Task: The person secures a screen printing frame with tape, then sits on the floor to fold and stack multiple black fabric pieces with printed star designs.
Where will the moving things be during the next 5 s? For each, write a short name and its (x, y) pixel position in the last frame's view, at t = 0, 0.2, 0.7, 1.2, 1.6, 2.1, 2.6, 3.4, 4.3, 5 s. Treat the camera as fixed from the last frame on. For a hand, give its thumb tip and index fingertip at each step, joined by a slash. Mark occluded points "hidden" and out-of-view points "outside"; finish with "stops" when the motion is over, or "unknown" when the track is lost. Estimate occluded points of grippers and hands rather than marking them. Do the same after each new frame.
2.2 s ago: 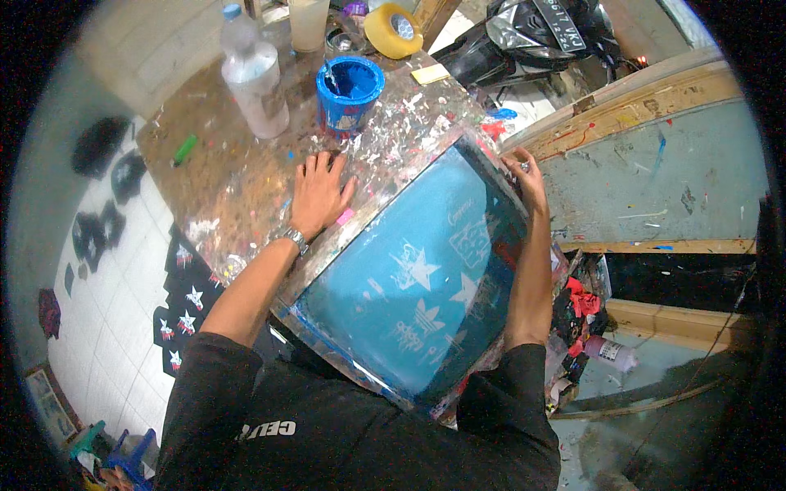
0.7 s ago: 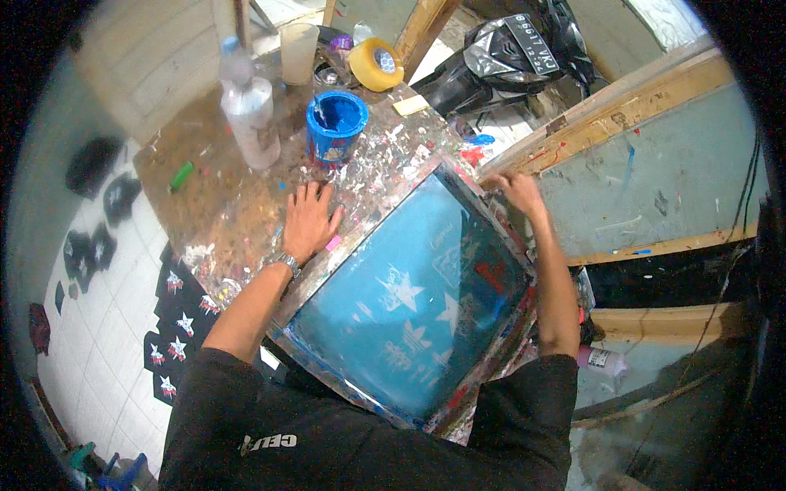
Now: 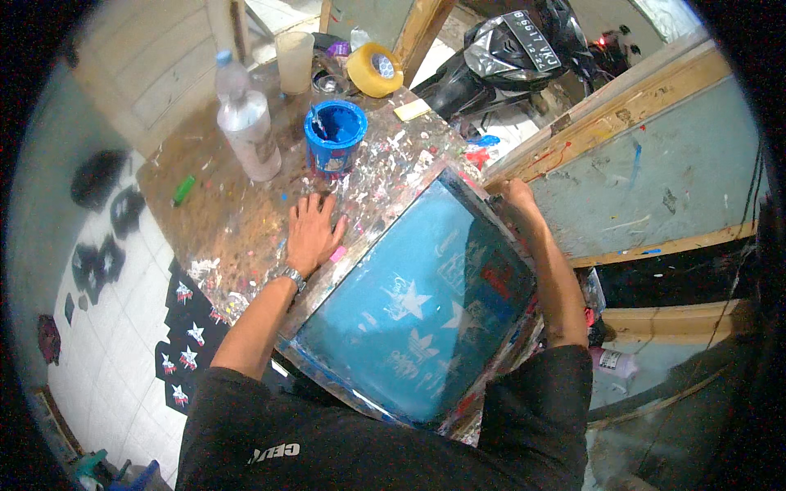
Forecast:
right hand: (495, 195)/(496, 195) (508, 183)/(505, 179) (508, 201)/(499, 182) (508, 204)/(509, 196) (536, 231)/(548, 217) (553, 236)/(558, 243) (544, 242)/(548, 247) (555, 250)/(558, 256) (561, 253)/(558, 244) (559, 256)/(558, 246)

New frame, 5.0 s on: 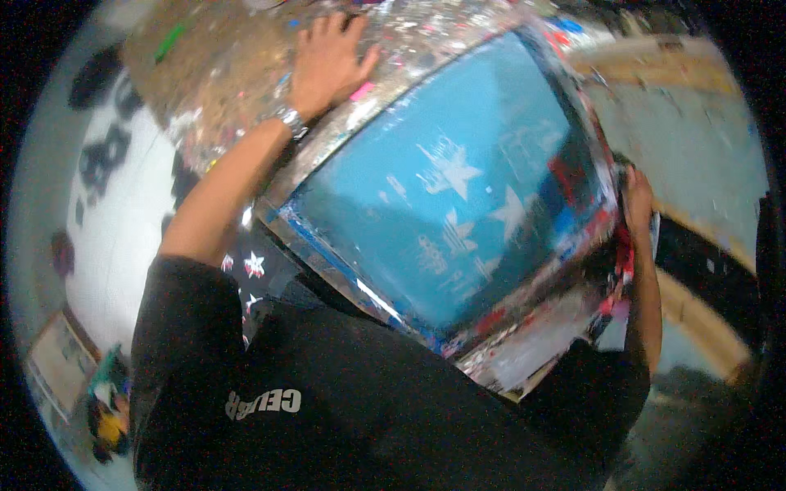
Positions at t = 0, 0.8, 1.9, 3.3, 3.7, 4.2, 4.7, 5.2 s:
clear plastic sheet: (540, 344) (540, 344) (542, 322) hidden hidden hidden hidden hidden
left hand: (375, 50)/(360, 21) (230, 126)/(249, 121) (310, 242)/(323, 218) (315, 247)/(323, 215) (314, 245)/(321, 207) (308, 242)/(317, 206) (313, 252)/(319, 214) (321, 252)/(326, 221)
right hand: (628, 179)/(629, 167) (466, 367)/(467, 358) (490, 367)/(493, 367) (500, 351)/(511, 351) (512, 345)/(518, 355) (529, 352)/(523, 354) (575, 297)/(577, 300) (582, 307)/(589, 311)

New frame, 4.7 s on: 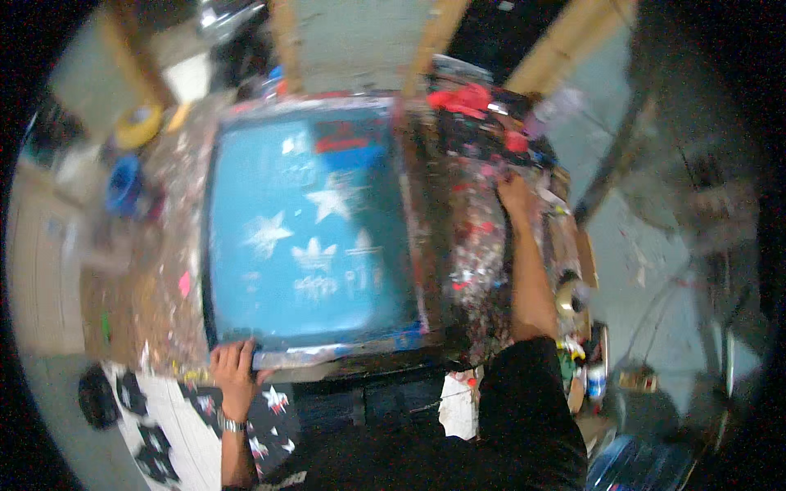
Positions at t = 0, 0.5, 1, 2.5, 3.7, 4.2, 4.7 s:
blue screen printing frame: (309, 227) (306, 233) (298, 239) (317, 228) (309, 228) (315, 226) (310, 231)
left hand: (276, 367)/(250, 339) (280, 362)/(255, 338) (272, 366)/(244, 344) (276, 362)/(248, 343) (255, 374)/(242, 352) (255, 372)/(244, 345) (259, 383)/(235, 361)
right hand: (501, 176)/(510, 175) (506, 172)/(516, 165) (458, 253)/(465, 226) (513, 232)/(516, 222) (513, 225)/(512, 221) (514, 219)/(519, 217) (510, 227)/(519, 229)

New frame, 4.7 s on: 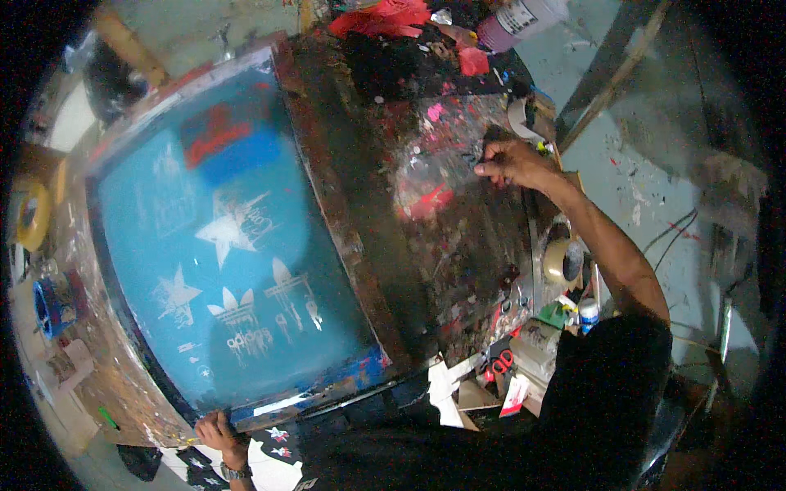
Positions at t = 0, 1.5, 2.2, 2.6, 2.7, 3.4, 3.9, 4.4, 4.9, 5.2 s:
blue screen printing frame: (227, 245) (226, 254) (224, 262) (226, 256) (228, 254) (207, 274) (199, 283) (208, 276) (209, 276) (223, 257)
left hand: (247, 418)/(218, 408) (243, 397)/(213, 392) (248, 400)/(216, 392) (251, 403)/(218, 393) (252, 405)/(218, 394) (264, 414)/(232, 399) (267, 413)/(235, 395) (261, 410)/(227, 394) (260, 401)/(225, 388) (255, 408)/(220, 394)
right hand: (476, 171)/(488, 169) (500, 261)/(503, 256) (502, 259)/(500, 254) (502, 269)/(501, 263) (502, 269)/(501, 263) (512, 270)/(514, 270) (512, 265)/(514, 258) (511, 264)/(512, 261) (509, 250)/(521, 239) (496, 268)/(510, 262)

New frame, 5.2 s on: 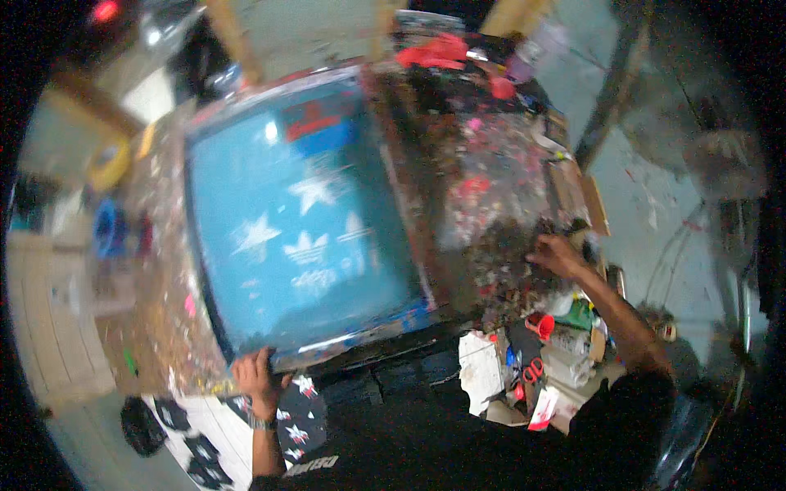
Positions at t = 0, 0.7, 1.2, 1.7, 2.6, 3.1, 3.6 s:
beige roll of clear tape: (582, 248) (586, 242) (379, 374) (376, 355) (376, 355) (378, 355) (382, 348)
left hand: (296, 367)/(265, 347) (382, 382)/(371, 358) (361, 397)/(359, 358) (347, 369)/(343, 358) (351, 369)/(352, 364) (352, 372)/(346, 343) (371, 377)/(356, 349)
right hand: (527, 260)/(540, 256) (577, 257)/(588, 244) (398, 397)/(401, 388) (383, 382)/(389, 375) (386, 382)/(392, 371) (380, 381)/(386, 370) (383, 377)/(389, 360)

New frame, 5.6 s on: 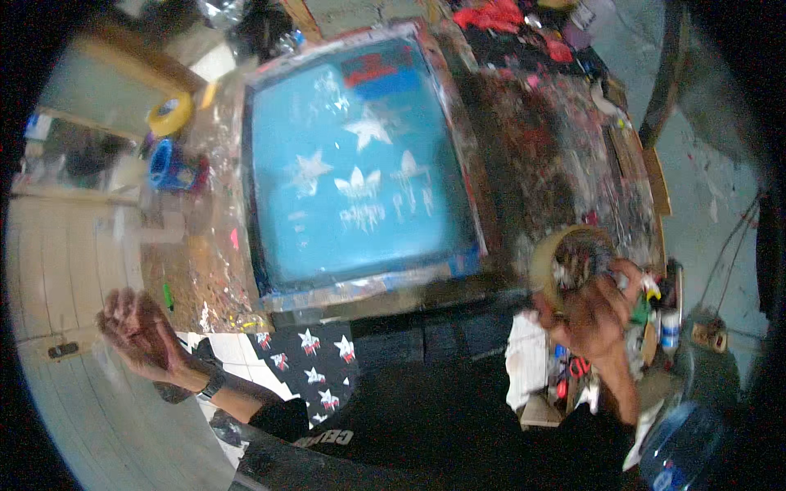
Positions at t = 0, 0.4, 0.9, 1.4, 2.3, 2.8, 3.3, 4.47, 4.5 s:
beige roll of clear tape: (572, 266) (574, 259) (578, 259) (578, 259) (578, 259) (580, 257) (495, 326) (572, 256) (570, 257)
left hand: (104, 329)/(111, 321) (123, 273)/(117, 247) (395, 98)/(393, 95) (425, 111)/(414, 90) (456, 169)/(450, 113) (506, 327)/(512, 263) (460, 312)/(480, 306) (109, 334)/(99, 314) (109, 327)/(98, 307)
right hand: (546, 283)/(570, 278) (551, 281)/(572, 267) (489, 274)/(504, 275) (464, 270)/(486, 258) (527, 278)/(540, 261) (571, 276)/(581, 263) (484, 341)/(499, 322) (562, 278)/(571, 263) (562, 280)/(574, 264)

